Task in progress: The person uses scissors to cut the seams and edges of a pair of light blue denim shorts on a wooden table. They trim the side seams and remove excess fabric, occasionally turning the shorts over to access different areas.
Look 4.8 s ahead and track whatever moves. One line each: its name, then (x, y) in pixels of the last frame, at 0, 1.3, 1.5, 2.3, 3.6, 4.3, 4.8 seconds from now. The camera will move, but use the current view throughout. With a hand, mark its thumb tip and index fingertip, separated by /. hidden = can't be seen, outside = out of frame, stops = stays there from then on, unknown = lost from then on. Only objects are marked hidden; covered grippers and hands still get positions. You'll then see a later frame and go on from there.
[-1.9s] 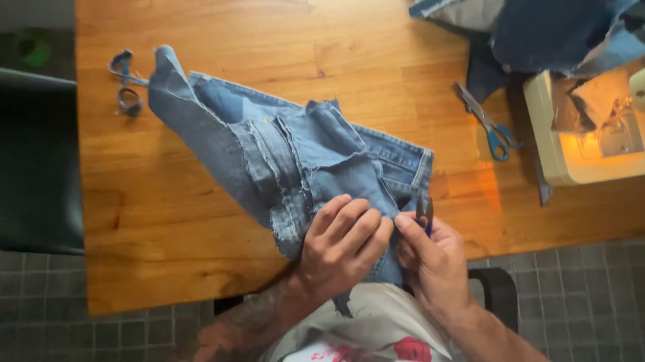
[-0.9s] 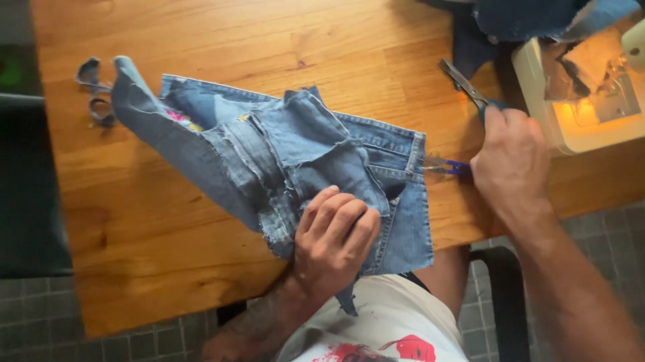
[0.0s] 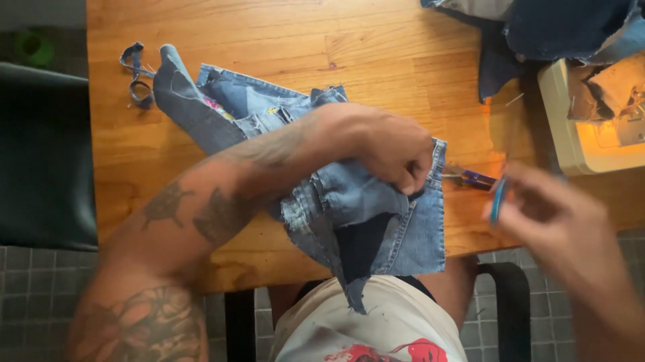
light blue patchwork denim shorts: (322, 191) (338, 190) stops
blue-handled scissors: (501, 186) (419, 239) (421, 235) (428, 228) (433, 208) (429, 201) (429, 203)
left hand: (402, 184)/(407, 196) (412, 196)/(411, 192) (417, 196)/(415, 191) (421, 194)/(417, 186) (438, 194)/(430, 183) (443, 191)/(432, 185) (451, 194)/(439, 181)
right hand: (488, 213)/(497, 174) (427, 273)/(413, 246) (433, 269)/(421, 238) (444, 271)/(433, 232) (456, 240)/(434, 212) (449, 235)/(430, 206) (448, 237)/(433, 211)

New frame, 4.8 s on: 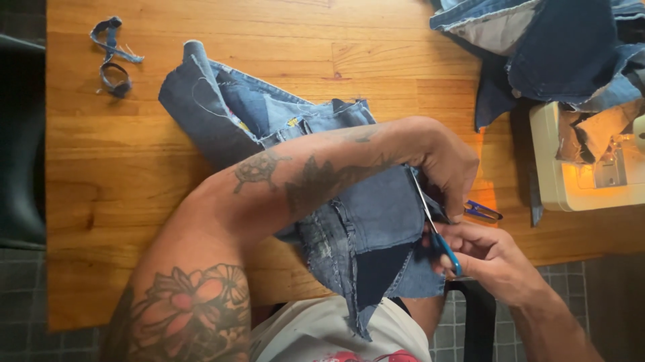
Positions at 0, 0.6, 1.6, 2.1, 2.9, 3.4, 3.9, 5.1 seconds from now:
light blue patchwork denim shorts: (341, 204) (342, 204) (334, 197) (341, 193) (332, 193) (331, 194) (330, 192) (336, 193)
blue-handled scissors: (432, 227) (436, 228) (434, 238) (431, 227) (426, 221) (427, 222) (430, 218) (427, 211)
left hand: (455, 220)/(443, 206) (461, 216)/(450, 205) (412, 178)/(390, 179) (414, 183)/(415, 190) (415, 184)/(393, 184) (416, 192)/(390, 188) (417, 178)/(401, 184) (415, 184)/(407, 180)
right hand: (444, 261)/(428, 232) (446, 260)/(433, 228) (435, 276)/(429, 238) (437, 264)/(430, 224) (431, 257)/(425, 219) (429, 257)/(423, 220) (433, 256)/(427, 223) (420, 246)/(419, 214)

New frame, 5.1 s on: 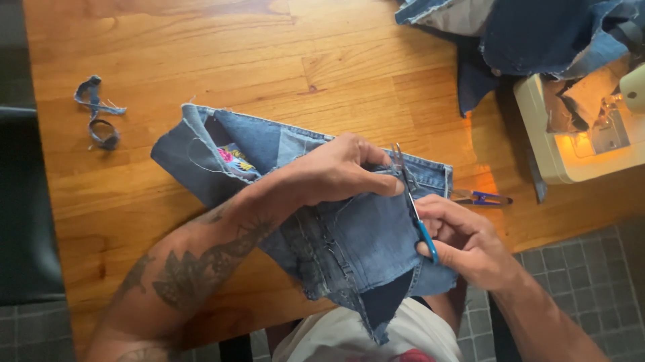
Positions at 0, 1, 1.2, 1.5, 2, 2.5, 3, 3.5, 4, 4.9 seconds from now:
light blue patchwork denim shorts: (324, 211) (326, 234) (325, 228) (321, 230) (320, 237) (328, 235) stops
blue-handled scissors: (416, 215) (454, 131) stops
left hand: (399, 191)/(393, 186) (375, 207)/(394, 120) (355, 182)/(316, 164) (336, 193)/(310, 200) (334, 113)/(325, 120) (334, 86)/(330, 93) (340, 88)/(348, 106) (336, 100)/(334, 96) (365, 209)/(362, 151) (376, 165)/(369, 145)
right hand: (416, 251)/(410, 218) (403, 185)/(385, 162) (389, 200)/(387, 181) (396, 194)/(405, 188) (405, 188)/(407, 187) (387, 201)/(403, 194) (389, 217)/(389, 214) (391, 182)/(411, 175) (394, 194)/(410, 191) (394, 211)/(413, 202)

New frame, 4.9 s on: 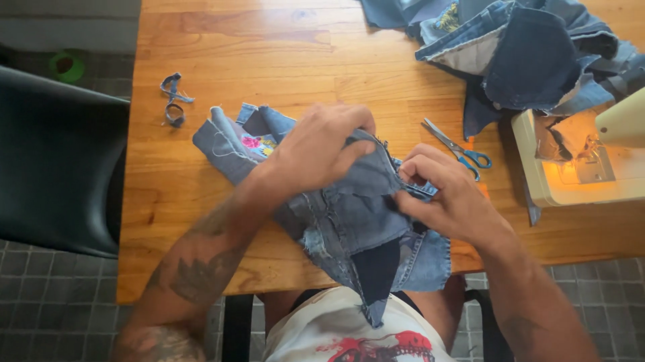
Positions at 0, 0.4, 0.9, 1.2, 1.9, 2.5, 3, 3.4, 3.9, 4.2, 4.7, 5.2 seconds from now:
light blue patchwork denim shorts: (335, 206) (337, 211) (333, 202) (327, 201) (321, 204) (318, 204) (317, 204) (320, 203) (322, 205) (322, 205) (324, 210) (329, 211)
small purple thread snips: hidden hidden (462, 206) (476, 175) (385, 192) (387, 191) (385, 193) (388, 195) (386, 196) (395, 190) (417, 189) (432, 181)
left hand: (379, 151)/(375, 135) (384, 184)/(389, 180) (365, 167)/(372, 162) (364, 169)/(370, 163) (364, 182)/(366, 177) (364, 182)/(367, 176) (365, 184)/(370, 178) (367, 184)/(370, 179) (365, 186)/(370, 181) (364, 180)/(370, 176) (373, 177)/(377, 169) (394, 164)/(397, 155)
right hand: (390, 193)/(405, 186) (395, 192)/(403, 192) (467, 219)/(464, 202) (481, 187)/(480, 175) (397, 200)/(393, 194) (395, 196)/(393, 200) (393, 196)/(394, 202) (398, 199)/(400, 205) (396, 200)/(397, 205) (398, 197)/(398, 184) (378, 192)/(390, 184) (383, 186)/(403, 165)

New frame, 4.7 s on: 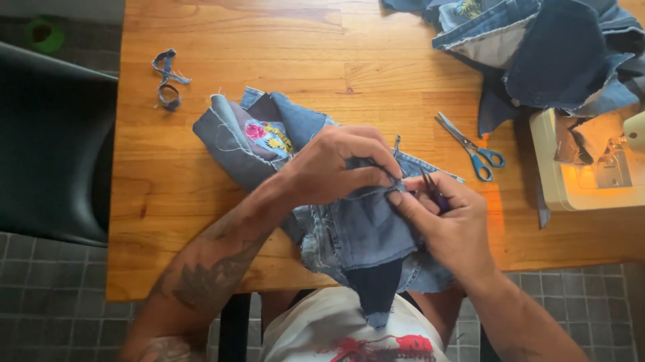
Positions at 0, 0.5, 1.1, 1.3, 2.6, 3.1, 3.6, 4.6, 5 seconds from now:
light blue patchwork denim shorts: (338, 211) (342, 213) (357, 198) (357, 198) (372, 195) (351, 190) (345, 188) stops
blue-handled scissors: (471, 149) (471, 149) (471, 149) (471, 149) (477, 151) (442, 224) (434, 208) (434, 201) (432, 195)
small purple thread snips: (435, 192) (453, 184) (471, 188) (481, 209) (478, 224) stops
left hand: (395, 180)/(400, 171) (418, 166)/(422, 157) (417, 118)/(422, 100) (424, 120)/(433, 107) (423, 167)/(407, 143) (412, 162)/(420, 127) (407, 158)/(413, 124) (402, 153)/(407, 122) (403, 156)/(408, 123)
right hand: (395, 193)/(408, 186) (402, 188)/(424, 166) (442, 184)/(443, 181) (449, 192)/(452, 194) (490, 173)/(484, 141) (450, 262)/(432, 229) (440, 244)/(425, 209) (440, 239)/(426, 206) (438, 233)/(426, 199)

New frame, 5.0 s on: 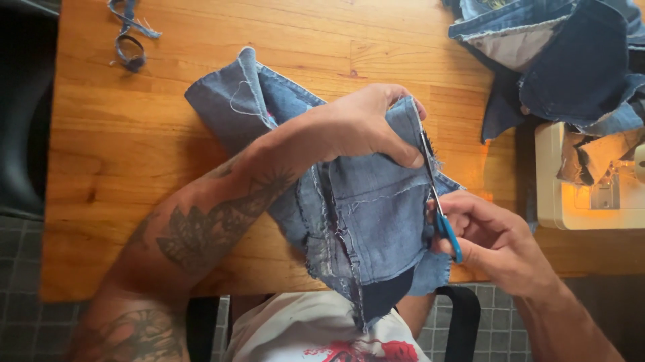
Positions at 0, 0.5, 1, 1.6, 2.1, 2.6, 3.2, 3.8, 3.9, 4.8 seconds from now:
blue-handled scissors: (438, 206) (439, 203) (440, 202) (442, 194) (443, 189) (443, 185) (444, 182) (446, 176) (445, 175) (442, 168)
left hand: (417, 162)/(422, 121) (415, 148)/(422, 108) (414, 145)/(422, 112) (415, 143)/(422, 107) (417, 146)/(423, 107) (413, 132)/(424, 92) (414, 130)/(424, 92) (419, 121)/(420, 81) (417, 125)/(422, 83) (419, 129)/(421, 87)
right hand: (442, 248)/(431, 209) (443, 244)/(431, 208) (444, 243)/(436, 201) (450, 237)/(440, 196) (450, 234)/(438, 194) (448, 229)/(438, 190) (451, 226)/(439, 184) (453, 220)/(440, 178) (452, 218)/(439, 176) (457, 211)/(443, 169)

